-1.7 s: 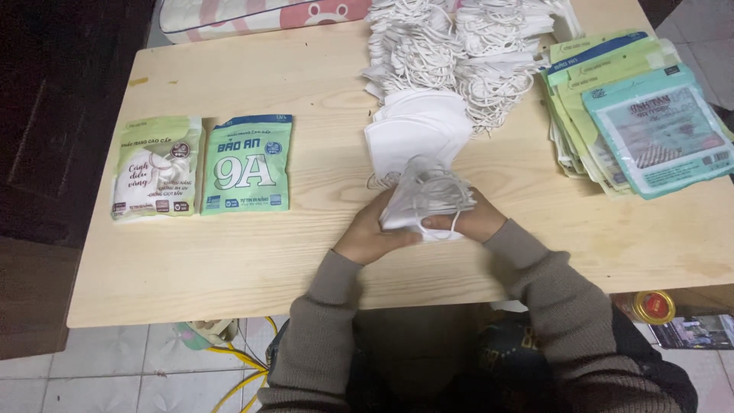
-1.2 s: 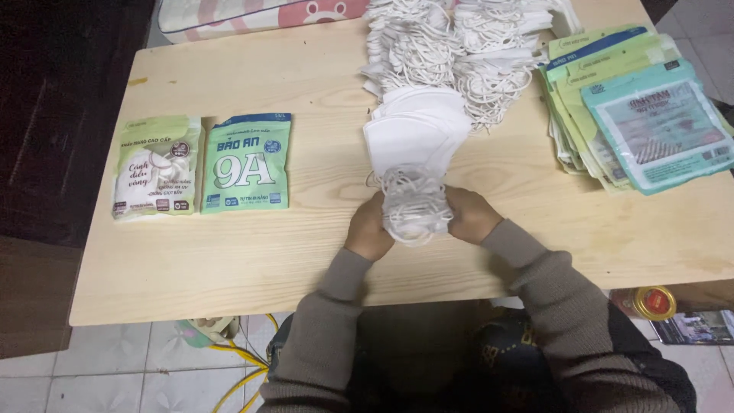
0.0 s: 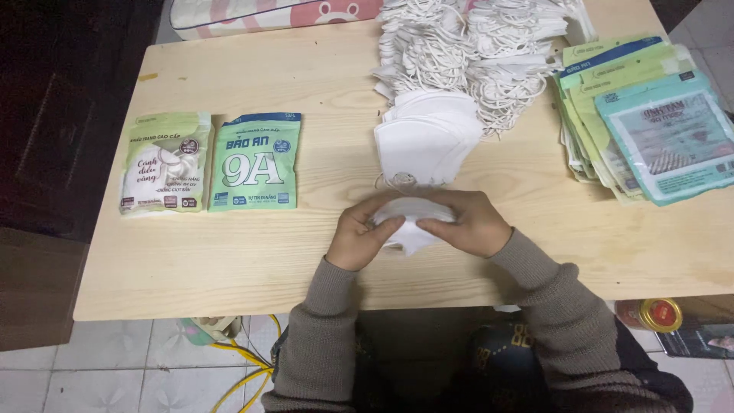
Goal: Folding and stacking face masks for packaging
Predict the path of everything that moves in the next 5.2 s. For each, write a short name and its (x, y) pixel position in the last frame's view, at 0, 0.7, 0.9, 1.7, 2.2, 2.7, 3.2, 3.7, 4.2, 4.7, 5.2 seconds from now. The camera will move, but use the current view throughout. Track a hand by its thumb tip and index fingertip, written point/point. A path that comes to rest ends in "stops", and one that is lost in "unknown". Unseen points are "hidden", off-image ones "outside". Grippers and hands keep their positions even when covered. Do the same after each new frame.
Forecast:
stack of white face masks: (411, 223) (389, 224) (381, 238) (388, 239) stops
left hand: (405, 217)/(398, 193) (347, 181)/(373, 181) (346, 175)/(376, 191) (351, 174)/(373, 197) (352, 176)/(372, 196) (352, 175)/(373, 192) (352, 175)/(374, 192) (351, 176)/(375, 186) (350, 176)/(373, 190) (350, 176)/(374, 185) (352, 177)/(375, 182)
right hand: (417, 222)/(417, 195) (381, 246)/(385, 224) (392, 250)/(387, 219) (398, 236)/(387, 221) (403, 219)/(390, 199) (399, 232)/(391, 211) (396, 239)/(388, 217) (394, 238)/(385, 218) (398, 231)/(385, 214) (399, 233)/(386, 214) (391, 243)/(384, 215)

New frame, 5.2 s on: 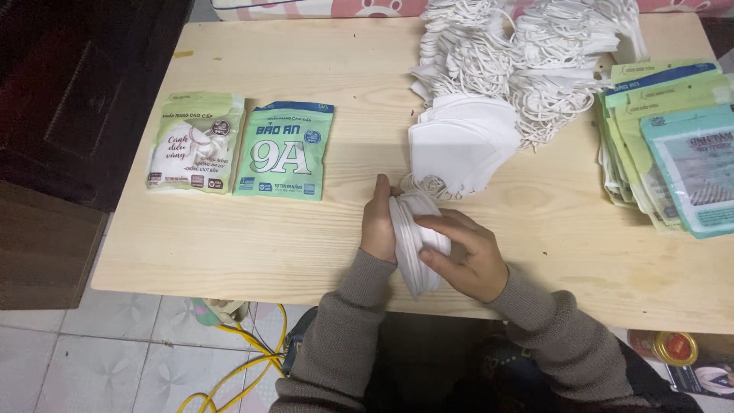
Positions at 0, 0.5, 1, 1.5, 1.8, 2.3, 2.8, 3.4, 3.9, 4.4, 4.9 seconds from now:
stack of white face masks: (419, 241) (418, 241) (416, 240) (417, 232) (429, 210) (438, 211) (439, 218) (452, 210) (394, 169) (366, 162) (267, 168)
teal mask pouch: (697, 169) (697, 169) (697, 169) (697, 169) (697, 169) (697, 169) (697, 169) (697, 169) (731, 171) outside (492, 302)
left hand: (384, 176)/(405, 184) (383, 176)/(406, 187) (381, 174)/(403, 188) (388, 180)/(402, 195) (395, 182)/(357, 165) (433, 230)/(426, 210) (445, 242)/(424, 210) (433, 236)/(426, 204) (405, 204)/(384, 174) (381, 194)/(359, 164) (298, 191)/(280, 176)
right hand: (422, 249)/(419, 220) (421, 250)/(421, 219) (429, 243)/(418, 219) (422, 251)/(436, 202) (450, 218)/(458, 189) (458, 237)/(470, 199) (446, 254)/(477, 196) (479, 225)/(486, 192) (707, 251)/(726, 221) outside (576, 242)/(566, 256)

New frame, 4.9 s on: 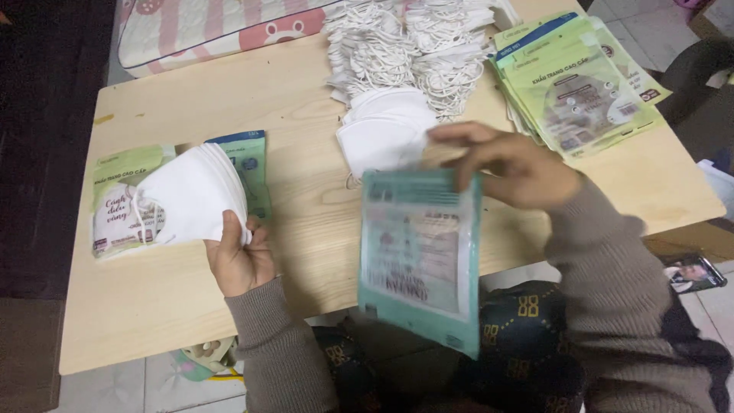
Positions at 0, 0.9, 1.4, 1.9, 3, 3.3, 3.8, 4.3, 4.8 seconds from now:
stack of white face masks: (195, 197) (323, 191) (399, 183) (396, 203) (390, 219) (387, 232) (389, 229) (389, 231) (392, 235)
teal mask pouch: (420, 255) (297, 255) (300, 246) (300, 251) (320, 240) (315, 226) (319, 231) (324, 224) (330, 225)
left hand: (230, 210)/(211, 202) (327, 218)/(313, 208) (327, 284)/(312, 254) (336, 262)/(334, 251) (353, 232)/(350, 229) (353, 228)/(349, 218) (359, 228)/(355, 221) (360, 228)/(354, 216) (371, 230)/(369, 228)
right hand: (464, 183)/(458, 196) (356, 191)/(332, 172) (410, 202)/(397, 175) (403, 211)/(395, 182) (395, 228)/(396, 208) (387, 242)/(386, 224) (382, 223)/(387, 209) (386, 224)/(382, 209) (379, 228)/(376, 214)

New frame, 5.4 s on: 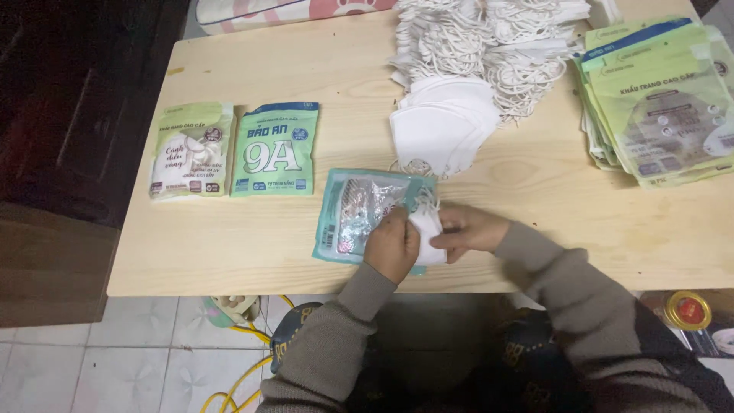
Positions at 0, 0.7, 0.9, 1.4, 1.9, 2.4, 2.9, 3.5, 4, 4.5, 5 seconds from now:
stack of white face masks: (420, 233) (388, 234) (389, 226) (396, 222) (396, 222) (396, 222) (397, 224) (402, 223) hidden hidden hidden
teal mask pouch: (374, 218) (396, 235) (402, 227) (405, 222) (408, 225) (406, 225) (406, 228) (408, 234) (426, 220) (426, 183) (419, 162)
left hand: (411, 224)/(408, 217) (440, 233)/(437, 234) (433, 230)/(432, 229) (444, 272)/(443, 233) (453, 291)/(447, 239) (459, 297)/(446, 242) (460, 288)/(452, 264) (430, 296)/(435, 256) (354, 228)/(367, 207) (414, 233)/(391, 189) (400, 209)/(357, 177)
right hand: (428, 242)/(417, 226) (422, 227)/(415, 219) (432, 218)/(423, 210) (445, 228)/(428, 214) (433, 209)/(424, 195) (464, 247)/(447, 233) (495, 209)/(474, 198) (477, 218)/(466, 187) (480, 202)/(465, 163) (444, 204)/(438, 186) (442, 202)/(441, 181)

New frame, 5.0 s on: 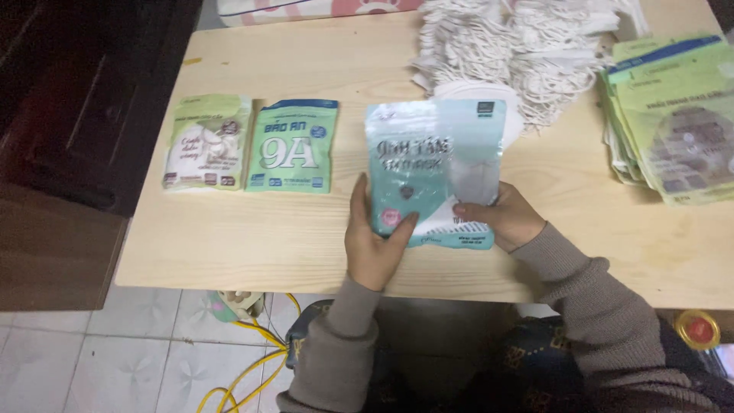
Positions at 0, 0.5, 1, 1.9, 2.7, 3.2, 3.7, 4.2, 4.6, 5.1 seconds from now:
teal mask pouch: (435, 172) (387, 125) (376, 119) (271, 149) stops
small bunch of white face masks: hidden hidden hidden (503, 140) (430, 143) (428, 165) (413, 191) (398, 196) (384, 184) (404, 197)
folded white face masks: hidden hidden hidden hidden hidden hidden (437, 137) (435, 149) (443, 149) (429, 191)
left hand: (412, 217)/(368, 184) (494, 231)/(484, 206) (501, 228)/(494, 200) (438, 211)/(426, 188) (402, 184)/(396, 169) (395, 176)/(380, 163) (384, 173)/(387, 163) (375, 178)/(385, 171) (359, 178)/(364, 168) (374, 181)/(384, 174)
right hand: (452, 210)/(452, 189) (390, 147)/(401, 136) (388, 134)/(392, 126) (455, 174)/(462, 159) (440, 156)/(452, 114) (453, 157)/(453, 146) (433, 179)/(432, 172) (450, 165)/(467, 127) (474, 143)/(476, 137) (464, 170)/(466, 160)

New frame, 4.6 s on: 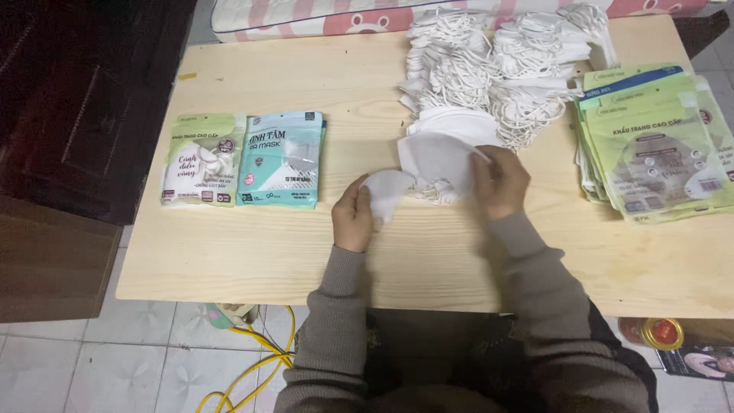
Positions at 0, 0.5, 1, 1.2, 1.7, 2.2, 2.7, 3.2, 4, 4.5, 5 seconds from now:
small bunch of white face masks: (387, 194) (405, 207) (414, 208) (413, 210) (412, 208) (411, 210) (412, 213) (410, 211) (413, 212) (399, 207) (412, 205)
folded white face masks: (445, 162) (430, 203) (422, 205) (418, 208) (421, 201) (415, 209) (414, 212) (412, 210) (415, 211) (400, 207) hidden
folded white face mask: hidden (441, 155) (441, 155) (441, 155) (441, 155) (441, 155) (441, 155) (436, 161) (427, 163) (439, 180) (417, 200)
left hand: (362, 188)/(367, 177) (376, 190)/(386, 183) (381, 191)/(393, 188) (382, 191)/(390, 187) (380, 188)/(389, 187) (380, 185)/(392, 181) (392, 194)/(397, 187) (392, 192)/(397, 186) (395, 191)/(401, 186) (384, 188)/(390, 181) (383, 184)/(391, 179)
right hand: (475, 157)/(476, 151) (464, 182)/(466, 173) (454, 187)/(457, 179) (448, 187)/(452, 180) (457, 188)/(456, 181) (448, 194)/(449, 188) (459, 168)/(465, 159) (455, 166)/(463, 141) (442, 168)/(449, 155) (470, 169)/(469, 163) (441, 191)/(440, 189)

